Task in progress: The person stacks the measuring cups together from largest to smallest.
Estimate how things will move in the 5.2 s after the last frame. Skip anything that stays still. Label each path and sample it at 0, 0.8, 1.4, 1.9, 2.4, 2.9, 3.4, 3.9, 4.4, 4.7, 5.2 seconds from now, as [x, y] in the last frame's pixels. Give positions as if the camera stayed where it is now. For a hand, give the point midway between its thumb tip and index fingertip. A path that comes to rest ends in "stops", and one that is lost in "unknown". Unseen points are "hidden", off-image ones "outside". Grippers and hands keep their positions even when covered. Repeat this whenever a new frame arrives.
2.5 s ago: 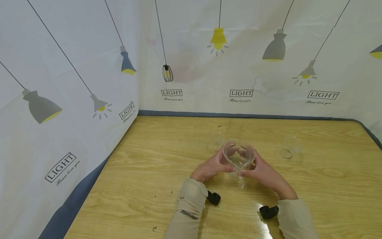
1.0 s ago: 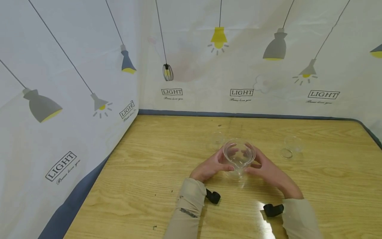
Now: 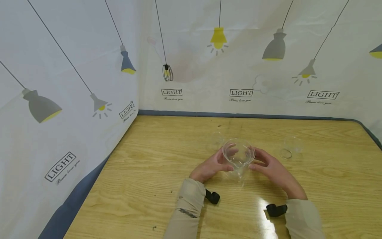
right hand: [248, 153] [253, 149] [260, 145] [268, 143] [276, 142] [286, 141] [292, 141] [297, 140] [296, 141] stops

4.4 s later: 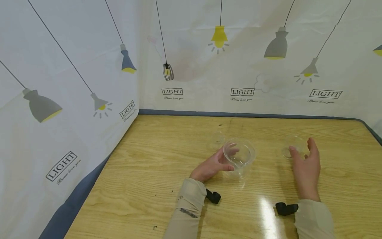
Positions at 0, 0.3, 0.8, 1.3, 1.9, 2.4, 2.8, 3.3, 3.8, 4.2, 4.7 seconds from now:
right hand: [298, 141] [296, 141] [295, 141] [295, 142] [293, 142] [292, 141] [286, 139] [284, 141] stops

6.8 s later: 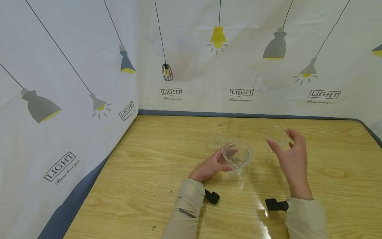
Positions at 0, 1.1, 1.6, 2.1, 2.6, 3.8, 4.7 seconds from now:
medium clear measuring cup: [276, 139] [271, 137] [267, 136] [259, 138] [255, 139] [248, 142] [241, 147]
right hand: [274, 133] [267, 132] [263, 131] [256, 132] [253, 132] [245, 136] [239, 141]

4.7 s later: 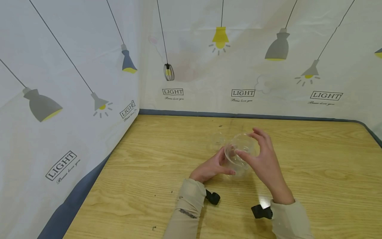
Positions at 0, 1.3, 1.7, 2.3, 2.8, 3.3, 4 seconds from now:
medium clear measuring cup: [242, 147] [240, 152] [240, 154] stops
right hand: [241, 142] [238, 149] [238, 150] [238, 151] stops

